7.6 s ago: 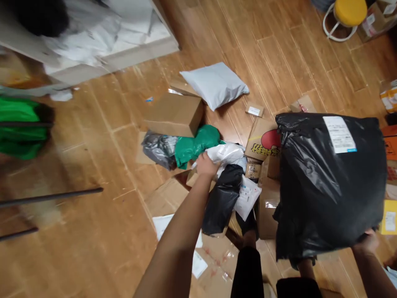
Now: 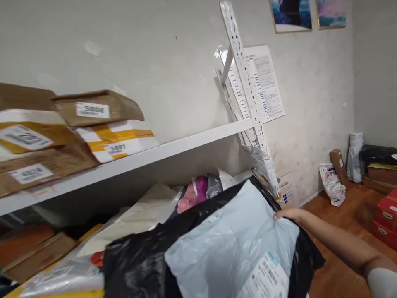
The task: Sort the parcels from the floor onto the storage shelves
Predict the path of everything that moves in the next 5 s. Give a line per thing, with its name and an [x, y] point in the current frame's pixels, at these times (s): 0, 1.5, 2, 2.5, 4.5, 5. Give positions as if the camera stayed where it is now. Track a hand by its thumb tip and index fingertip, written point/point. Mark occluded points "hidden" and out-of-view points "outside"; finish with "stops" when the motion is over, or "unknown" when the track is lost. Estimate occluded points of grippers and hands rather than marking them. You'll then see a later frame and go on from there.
large black mailer bag: [146, 252] hidden [237, 180] [248, 177] [259, 174] [259, 174]
light blue flat mailer: [236, 244] hidden hidden [260, 173] [275, 174] [275, 174]
small black plastic parcel: hidden hidden [207, 182] [214, 181] [236, 175] [236, 175]

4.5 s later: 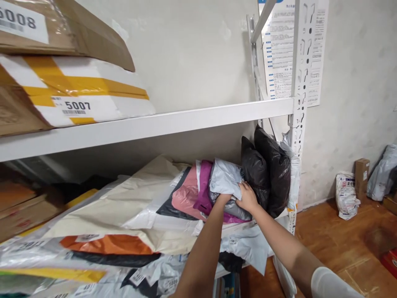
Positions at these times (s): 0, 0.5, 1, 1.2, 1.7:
large black mailer bag: [275, 172] [275, 172] [273, 172] [270, 167] [249, 174]
light blue flat mailer: [294, 178] [294, 178] [293, 178] [291, 175] [285, 175]
small black plastic parcel: [254, 172] [254, 172] [247, 167] [243, 171] [226, 178]
small white plastic parcel: [226, 178] [230, 186] [222, 175] stops
right hand: [239, 198]/[237, 183] [246, 204]/[243, 198] [276, 200]/[290, 194] [271, 191]/[285, 178] [247, 210]/[245, 184]

